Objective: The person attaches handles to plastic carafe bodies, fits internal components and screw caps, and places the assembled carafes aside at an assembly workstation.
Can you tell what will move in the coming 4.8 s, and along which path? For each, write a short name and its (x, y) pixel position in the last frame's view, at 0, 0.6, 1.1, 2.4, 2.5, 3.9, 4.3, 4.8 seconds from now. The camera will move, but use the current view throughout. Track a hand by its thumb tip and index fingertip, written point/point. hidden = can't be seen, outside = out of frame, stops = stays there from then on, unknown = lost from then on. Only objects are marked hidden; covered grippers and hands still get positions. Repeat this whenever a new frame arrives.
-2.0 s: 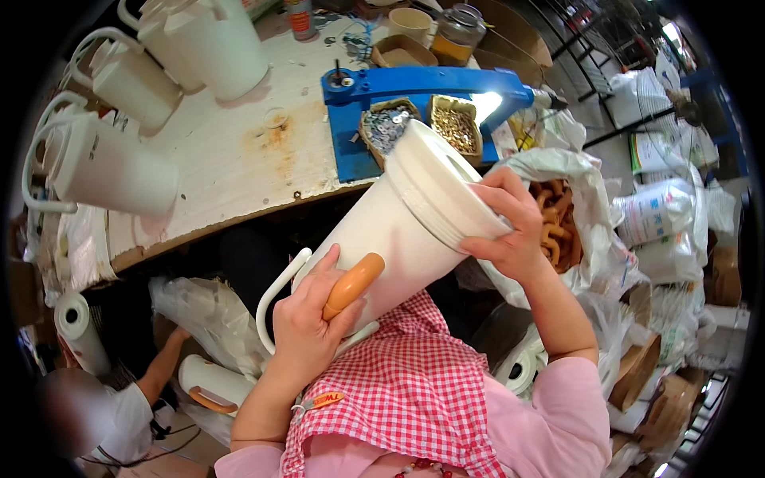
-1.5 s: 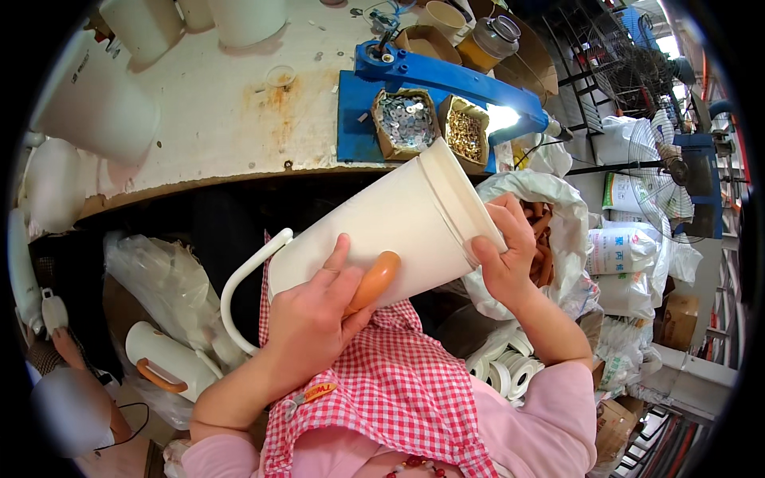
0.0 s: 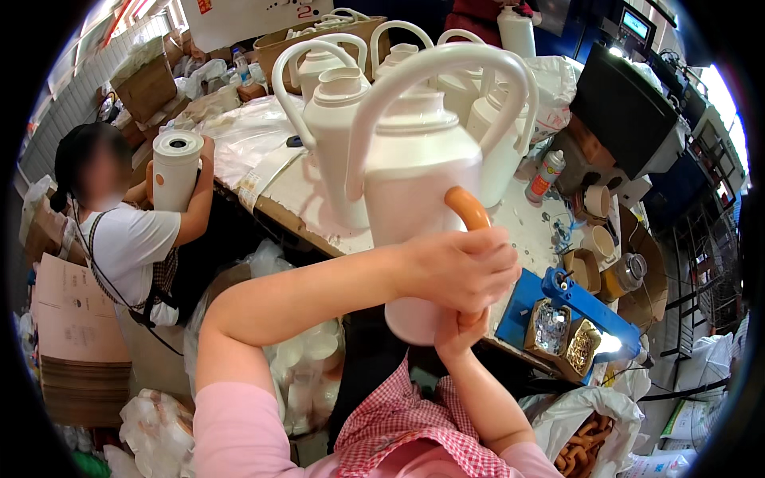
white carafe with orange handle: (421, 215) (371, 143) (365, 143) stops
white carafe body: (500, 143) (500, 143) (485, 173) (455, 386) (455, 385) (478, 385) (484, 394) (482, 397)
small brass rivet: hidden hidden hidden hidden (575, 341) (564, 271) hidden hidden
left hand: (482, 276)/(483, 272) (385, 187)/(385, 182) (434, 258)/(454, 222) (402, 335)/(400, 306) (398, 336)/(397, 306) (435, 362)/(437, 323) (439, 367)/(442, 329) (436, 371)/(433, 337)
right hand: (452, 295)/(472, 278) (427, 215)/(436, 191) (532, 161)/(535, 157) (583, 346)/(585, 343) (576, 344)/(577, 340) (569, 273)/(570, 272) (571, 272)/(572, 271) (531, 335)/(533, 335)

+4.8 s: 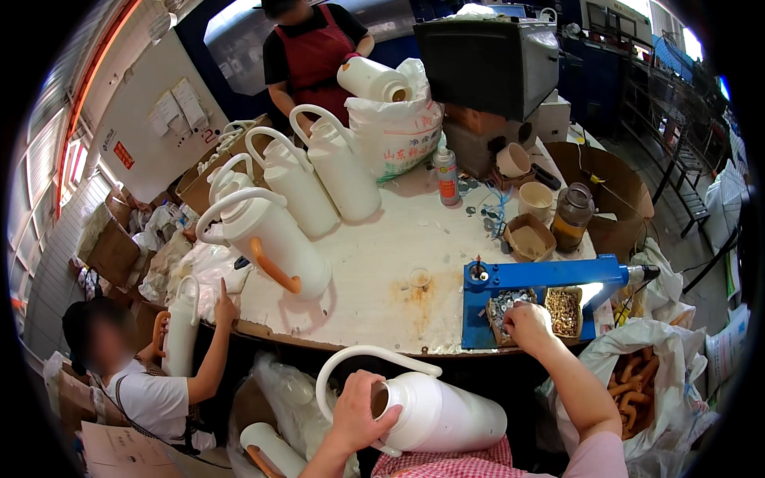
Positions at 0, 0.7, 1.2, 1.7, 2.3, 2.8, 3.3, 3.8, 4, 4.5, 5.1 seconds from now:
white carafe body: (442, 416) (441, 407) (438, 409) (433, 406) (432, 406) (360, 363) (467, 277) (514, 280) (521, 278) (528, 279) (521, 273)
small metal washer: hidden (519, 258) (488, 243) (488, 241) (481, 253) hidden hidden hidden hidden hidden hidden
left hand: (400, 407)/(381, 380) (394, 398)/(377, 371) (393, 398)/(376, 374) (386, 401)/(372, 373) (387, 401)/(374, 375) (238, 384)/(246, 374) (346, 274)/(359, 270) (422, 272)/(426, 266) (428, 266)/(433, 261) (439, 264)/(435, 246) (466, 255)/(463, 229)
right hand: (506, 325)/(509, 323) (526, 262)/(526, 256) (495, 252)/(496, 246) (498, 246)/(497, 243) (492, 259)/(492, 260) (457, 348)/(450, 342) (544, 271)/(548, 260) (594, 282)/(597, 273) (600, 282)/(602, 274) (589, 285)/(590, 280) (630, 366)/(631, 358)

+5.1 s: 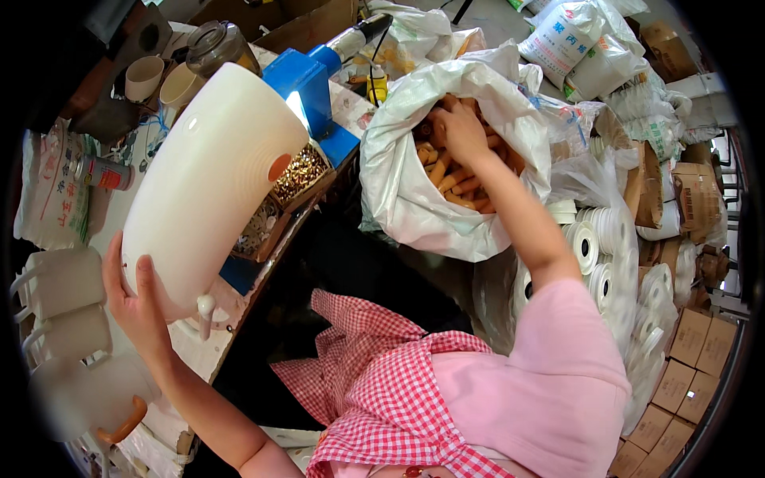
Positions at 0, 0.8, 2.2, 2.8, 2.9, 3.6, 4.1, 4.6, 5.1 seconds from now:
white carafe body: (206, 185) (205, 182) (198, 241) (193, 238) (195, 236) (174, 250) (178, 254) (201, 213) (172, 225)
orange plastic handle: hidden (436, 148) (166, 202) (143, 201) (138, 205) (124, 224) (125, 221) (133, 167) (74, 208)
left hand: (139, 255)/(118, 234) (136, 251)/(118, 231) (159, 225)/(132, 216) (163, 231)/(138, 216) (165, 228)/(137, 214) (164, 238)/(128, 224) (162, 242)/(126, 229) (132, 197)/(122, 190) (69, 255)/(76, 253)
right hand: (444, 125)/(436, 116) (448, 150)/(455, 135) (118, 217)/(134, 201) (121, 218)/(127, 191) (124, 225)/(122, 196) (140, 243)/(118, 214) (138, 244)/(121, 212) (247, 87)/(255, 85) (332, 99)/(335, 109)

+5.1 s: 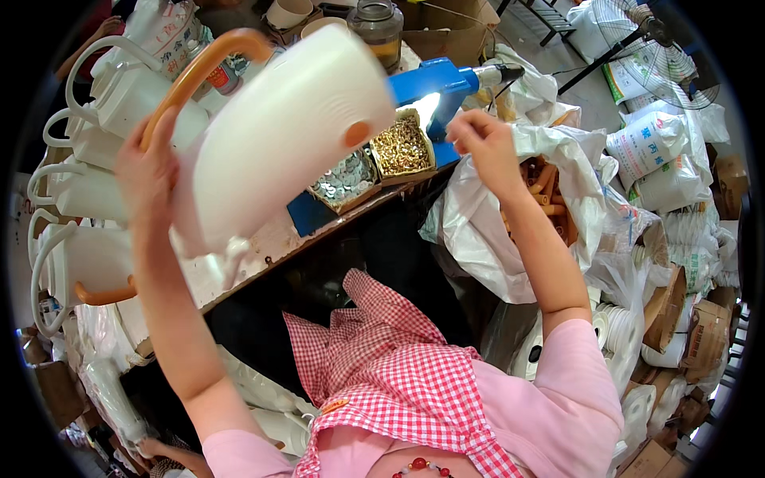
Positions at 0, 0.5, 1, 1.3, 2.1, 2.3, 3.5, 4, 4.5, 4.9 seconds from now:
white carafe body: (281, 141) (225, 283) (233, 277) (231, 276) (226, 284) (231, 279) (228, 275) (221, 269) (216, 190) (225, 179)
orange plastic handle: (197, 72) (159, 253) (175, 257) (177, 266) (179, 269) (179, 266) (177, 270) (162, 265) (158, 163) (168, 152)
small brass rivet: hidden hidden (354, 132) (241, 133) (242, 141) (243, 139) hidden hidden hidden hidden
left hand: (169, 106)/(171, 111) (147, 292)/(140, 286) (167, 289)/(152, 283) (172, 293)/(155, 285) (176, 295)/(158, 285) (176, 294)/(157, 284) (174, 301)/(155, 292) (161, 299)/(143, 294) (150, 196)/(129, 193) (158, 184)/(141, 182)
right hand: (462, 115)/(459, 124) (394, 157)/(395, 151) (356, 133)/(356, 125) (252, 124)/(239, 118) (248, 126)/(238, 125) (252, 135)/(236, 132) (257, 123)/(247, 125) (272, 151)/(273, 140) (280, 136)/(273, 130) (279, 133)/(275, 131)

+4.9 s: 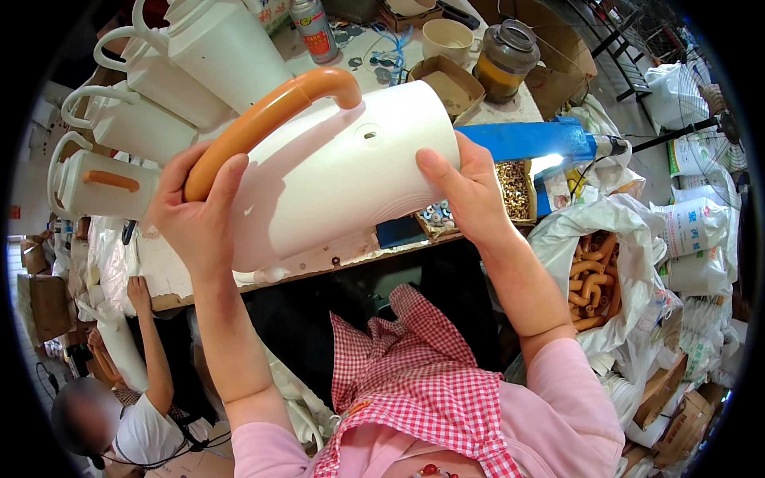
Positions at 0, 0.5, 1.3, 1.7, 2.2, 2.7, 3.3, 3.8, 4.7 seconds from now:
white carafe body: (335, 177) (321, 187) (318, 185) (322, 188) (323, 189) (297, 176) (348, 288) (427, 313) (427, 352)
orange plastic handle: (261, 117) (310, 92) (335, 120) (336, 123) (339, 128) (254, 121) (306, 342) (363, 346) (387, 379)
white round screw cap: hidden hidden hidden hidden hidden hidden (597, 392) (557, 326) (508, 273)
left hand: (240, 155)/(214, 144) (332, 93)/(307, 98) (345, 127)/(317, 128) (352, 134)/(317, 130) (352, 140)/(316, 135) (251, 154)/(261, 114) (330, 376)/(298, 314) (376, 363)/(367, 332) (389, 388)/(376, 357)
right hand: (422, 149)/(402, 137) (406, 145)/(388, 142) (398, 141)/(382, 134) (399, 139)/(384, 130) (402, 140)/(390, 132) (380, 146)/(383, 133) (570, 395)/(583, 386) (585, 346)/(589, 329) (511, 325)/(522, 270)

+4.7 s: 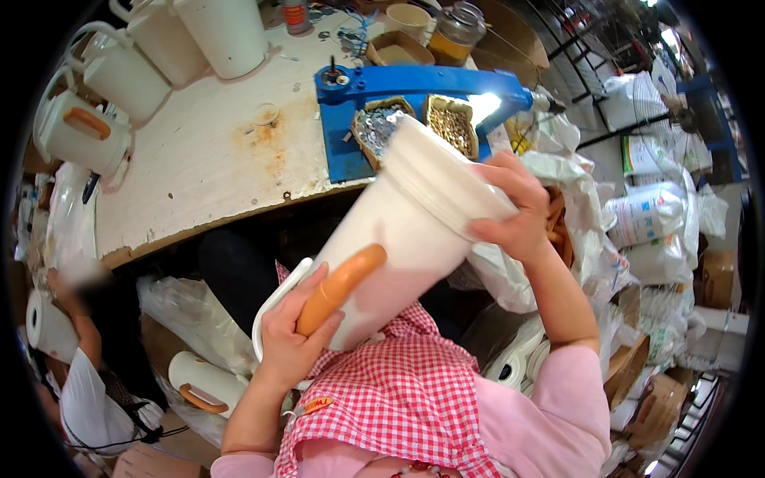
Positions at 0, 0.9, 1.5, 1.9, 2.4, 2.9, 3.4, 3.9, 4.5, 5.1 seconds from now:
white carafe body: (377, 257) (372, 250) (142, 208) (85, 193) (76, 197) stops
white carafe body: (225, 31) (225, 31) (225, 31) (225, 31) (218, 17) (146, 180) (341, 294) (328, 300) (321, 289) (320, 287)
orange plastic handle: (335, 287) (361, 300) (118, 235) (82, 202) (78, 206) stops
white round screw cap: (452, 173) (434, 179) (200, 139) (120, 205) hidden hidden hidden hidden hidden hidden
left hand: (337, 316)/(323, 274) (357, 332)/(342, 303) (95, 268)/(88, 239) (97, 206)/(96, 200) unknown
right hand: (461, 229)/(465, 170) (444, 207)/(444, 181) (466, 163)/(450, 169) (441, 188)/(433, 189) (396, 249)/(386, 234) (325, 226)/(326, 195) (422, 248)/(424, 247) (450, 134)/(451, 131) (457, 131)/(457, 129) (441, 143)/(441, 137)

